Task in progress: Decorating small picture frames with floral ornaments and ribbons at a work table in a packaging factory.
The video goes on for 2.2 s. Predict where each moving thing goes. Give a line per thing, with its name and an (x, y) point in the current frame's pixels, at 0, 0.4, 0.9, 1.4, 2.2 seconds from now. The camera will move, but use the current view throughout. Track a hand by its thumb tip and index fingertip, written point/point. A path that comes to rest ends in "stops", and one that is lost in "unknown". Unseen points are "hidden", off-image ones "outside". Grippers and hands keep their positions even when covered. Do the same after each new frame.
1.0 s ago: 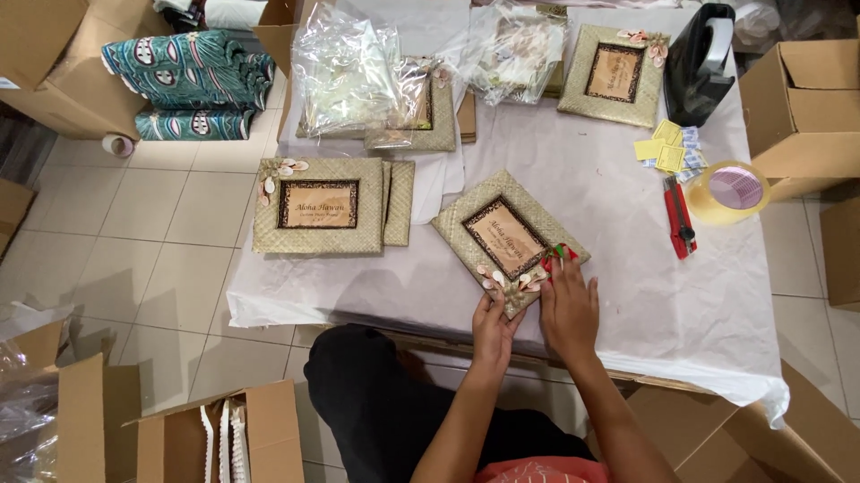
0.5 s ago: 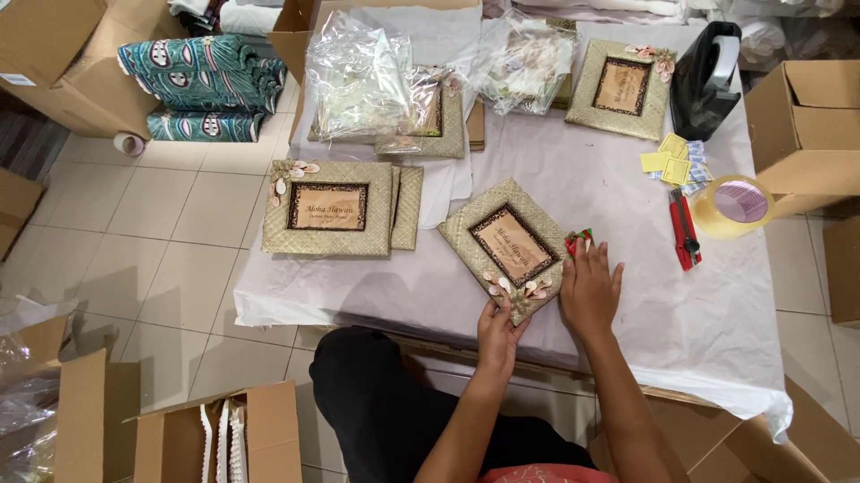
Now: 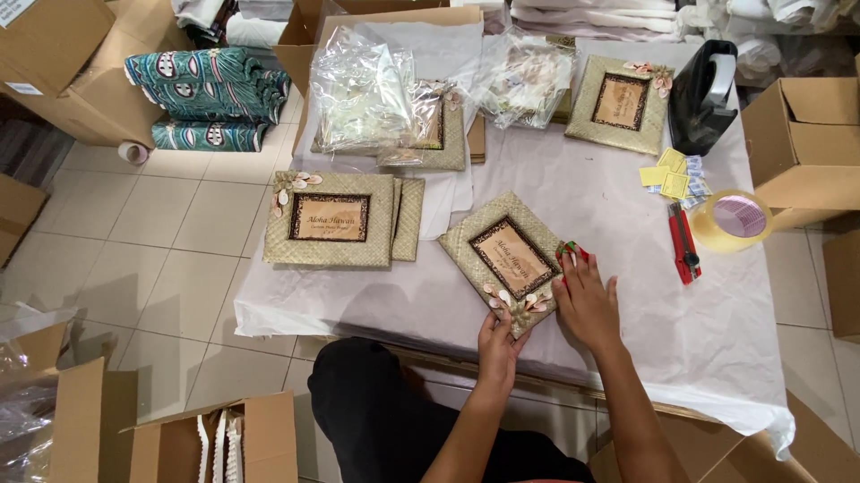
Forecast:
small red and green cloth: (571, 254) (562, 241) (568, 231) (544, 225) (523, 211)
right hand: (554, 277)/(563, 254) (548, 262)/(558, 238) (553, 248)/(561, 229) (521, 248)/(526, 225) (494, 232)/(502, 211)

